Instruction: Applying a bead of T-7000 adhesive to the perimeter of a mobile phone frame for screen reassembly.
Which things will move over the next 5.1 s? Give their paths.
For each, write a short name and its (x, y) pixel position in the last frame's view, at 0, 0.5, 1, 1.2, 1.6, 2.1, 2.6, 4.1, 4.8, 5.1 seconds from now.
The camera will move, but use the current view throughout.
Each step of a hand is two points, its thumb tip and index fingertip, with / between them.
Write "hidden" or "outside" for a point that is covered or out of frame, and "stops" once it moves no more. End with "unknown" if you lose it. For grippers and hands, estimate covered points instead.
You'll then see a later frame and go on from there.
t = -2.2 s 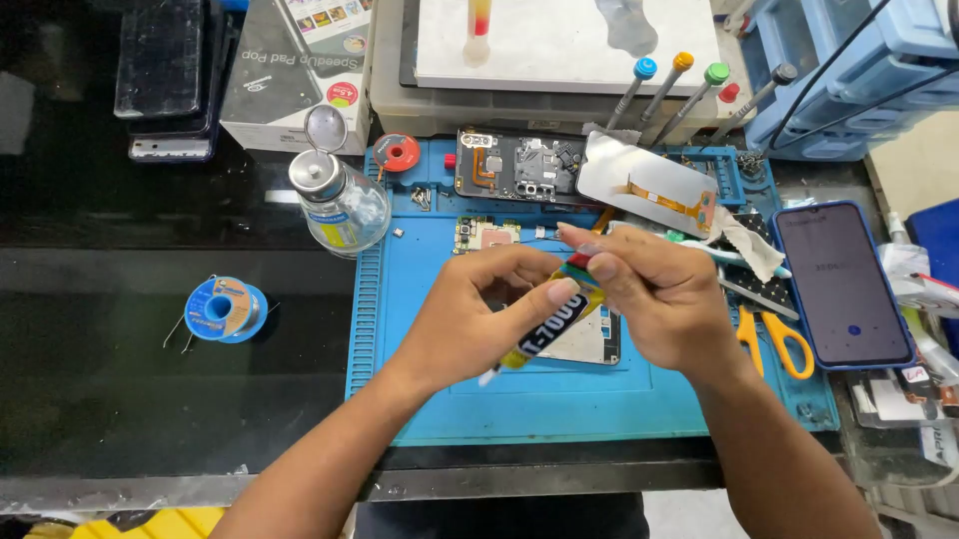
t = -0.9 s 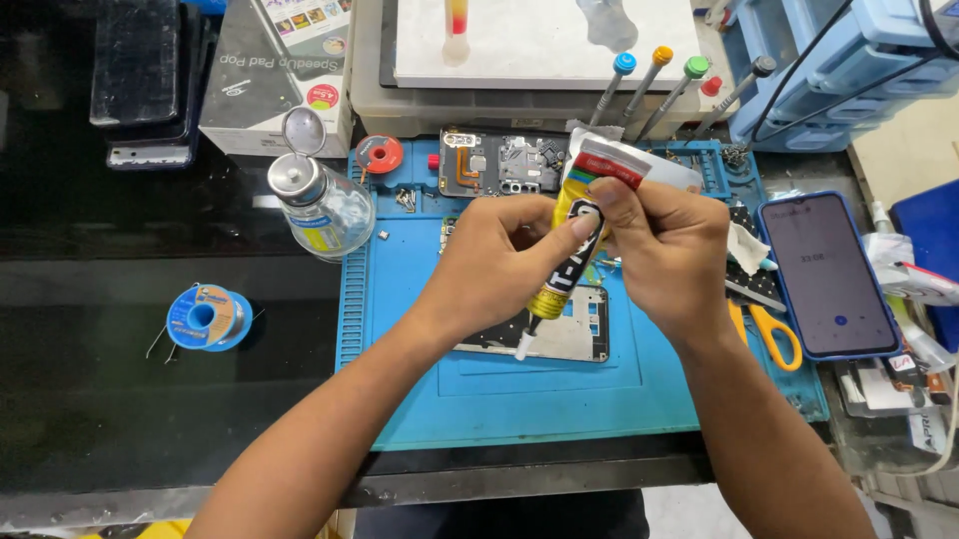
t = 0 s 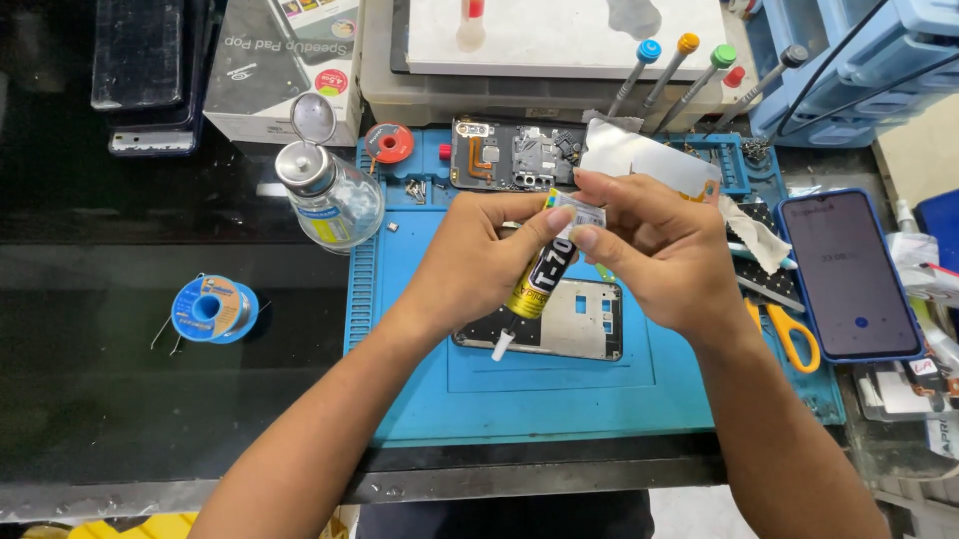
yellow T-7000 adhesive tube: (554, 255) (608, 216) (595, 234) (608, 228) (733, 171) (568, 248) (530, 295) (522, 264) (577, 221) (583, 222)
small white nozzle cap: (502, 346) (493, 232) (478, 249) (474, 255) (422, 258) (413, 253) (413, 253) hidden hidden hidden
left hand: (569, 208)/(573, 198) (561, 248)/(557, 198) (488, 260)/(505, 258) (485, 266)/(488, 264) (436, 271)/(437, 265) (526, 274)/(523, 190) (551, 299)/(561, 239) (484, 224)/(496, 196) (512, 260)/(509, 204) (516, 264)/(515, 209)
right hand: (588, 234)/(587, 179) (653, 252)/(624, 159) (605, 227)/(587, 218) (619, 222)/(598, 216) (749, 163)/(735, 160) (592, 244)/(559, 226) (582, 258)/(574, 247) (740, 321)/(725, 285) (638, 230)/(587, 232) (615, 223)/(624, 255)

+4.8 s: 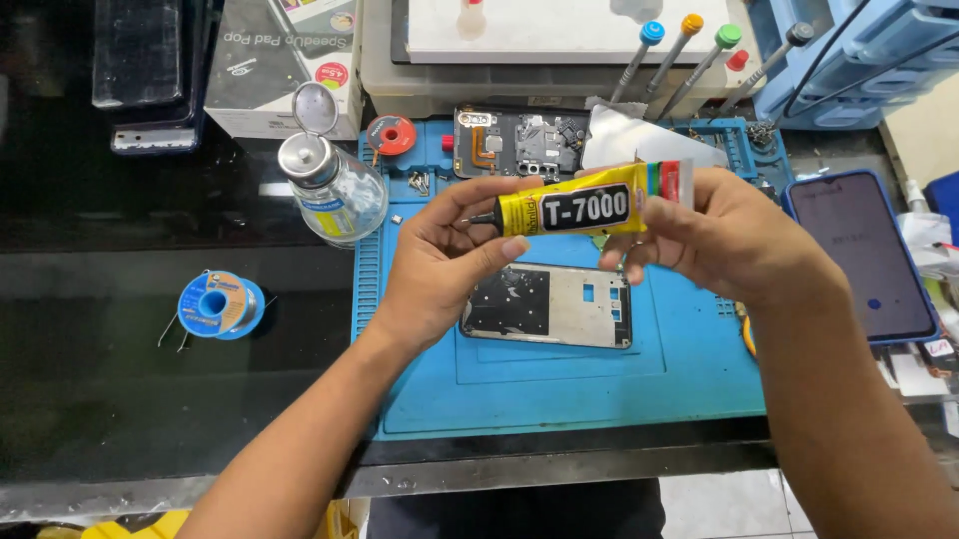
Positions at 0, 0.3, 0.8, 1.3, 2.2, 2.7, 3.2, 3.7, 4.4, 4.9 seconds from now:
yellow T-7000 adhesive tube: (589, 204) (594, 205) (580, 193) (574, 193) (575, 196) (576, 194) (579, 199) (591, 211) (608, 217) (574, 250)
left hand: (524, 245)/(520, 188) (528, 249)/(526, 192) (516, 239)/(508, 176) (505, 235)/(501, 174) (511, 234)/(506, 175) (507, 235)/(503, 174) (510, 235)/(507, 178) (528, 255)/(524, 196) (616, 372)/(560, 252) (594, 344)/(527, 230)
right hand: (650, 211)/(597, 217) (626, 207)/(635, 239) (766, 252)/(756, 244) (733, 236)/(717, 212) (704, 308)/(692, 293) (748, 391)/(673, 328) (732, 377)/(716, 347) (718, 287)/(722, 187) (614, 216)/(606, 196) (576, 249)/(579, 239)

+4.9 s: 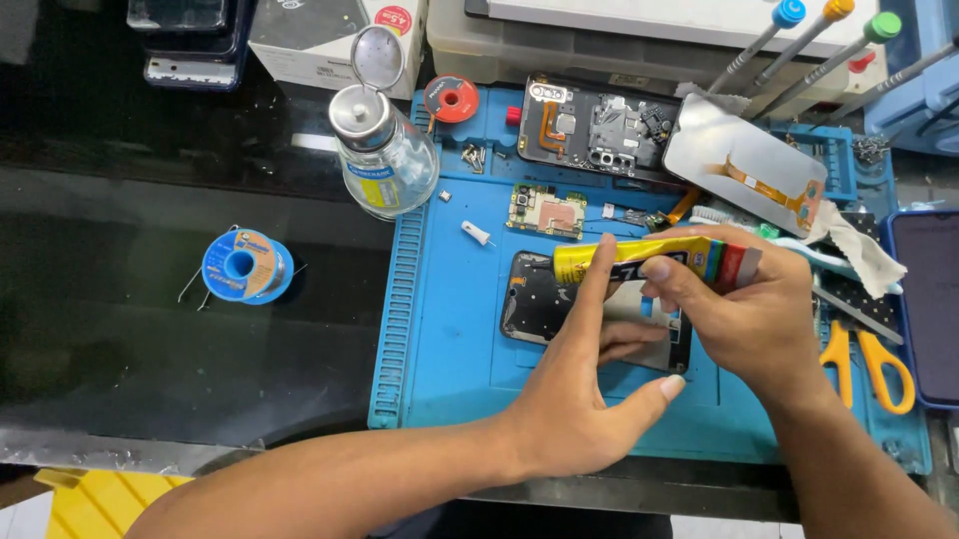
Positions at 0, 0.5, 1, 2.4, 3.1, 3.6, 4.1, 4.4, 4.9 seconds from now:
yellow T-7000 adhesive tube: (652, 264) (633, 267) (625, 271) (774, 209) (817, 196) (768, 214) (681, 232) (738, 199) (710, 222)
black and silver phone frame: (584, 311) (584, 311) (584, 311) (584, 311) (604, 293) (605, 279) (609, 287) (608, 285) (608, 277)
left hand: (670, 380)/(603, 234) (666, 380)/(594, 241) (659, 382)/(593, 246) (535, 372)/(546, 236) (534, 339)/(539, 207) (542, 321)/(541, 195) (550, 329)/(549, 233) (537, 331)/(573, 215) (544, 325)/(547, 167)
right hand: (651, 262)/(653, 249) (635, 271)/(633, 266) (629, 273)/(632, 272) (793, 200)/(784, 211) (838, 181)/(820, 197) (780, 207)/(773, 211) (688, 227)/(687, 240) (742, 199)/(744, 185) (716, 219)/(714, 217)

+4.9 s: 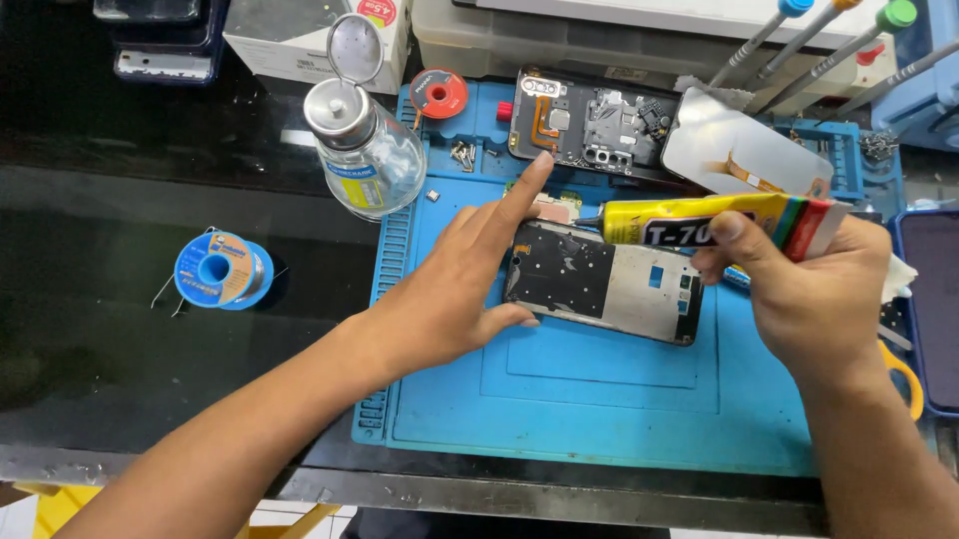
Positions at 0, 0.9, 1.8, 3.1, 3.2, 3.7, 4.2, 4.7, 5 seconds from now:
yellow T-7000 adhesive tube: (712, 223) (637, 257) (733, 232) (626, 247) (624, 245) (620, 242) stops
black and silver phone frame: (604, 281) (590, 284) (614, 303) (589, 275) stops
left hand: (537, 331)/(539, 165) (612, 414)/(584, 248) (600, 325)/(608, 319) (667, 379)/(586, 230) (666, 378)/(586, 231) (660, 375)/(582, 229) stops
right hand: (718, 220)/(716, 218) (644, 259)/(645, 260) (743, 227)/(737, 245) (633, 249)/(634, 241) (633, 246)/(634, 238) (627, 245)/(629, 250) stops

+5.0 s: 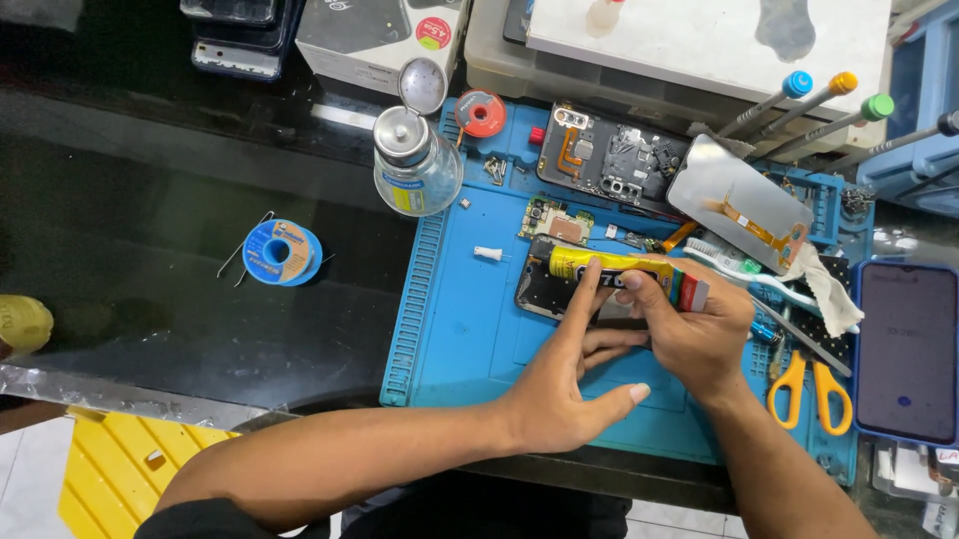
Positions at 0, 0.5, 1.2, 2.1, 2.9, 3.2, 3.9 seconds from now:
yellow T-7000 adhesive tube: (622, 273) (622, 272) (747, 269) (735, 305) (677, 264) stops
black and silver phone frame: (589, 293) (589, 293) (589, 293) (611, 283) (626, 279) stops
left hand: (640, 389)/(591, 258) (641, 388)/(592, 257) (556, 297)/(503, 229) (563, 238)/(553, 212) (614, 266)/(614, 210) (612, 264)/(615, 223) (616, 267)/(619, 221)
right hand: (628, 273)/(629, 274) (629, 271)/(634, 268) (768, 267)/(773, 235) (760, 308)/(740, 292) (678, 273)/(691, 260) stops

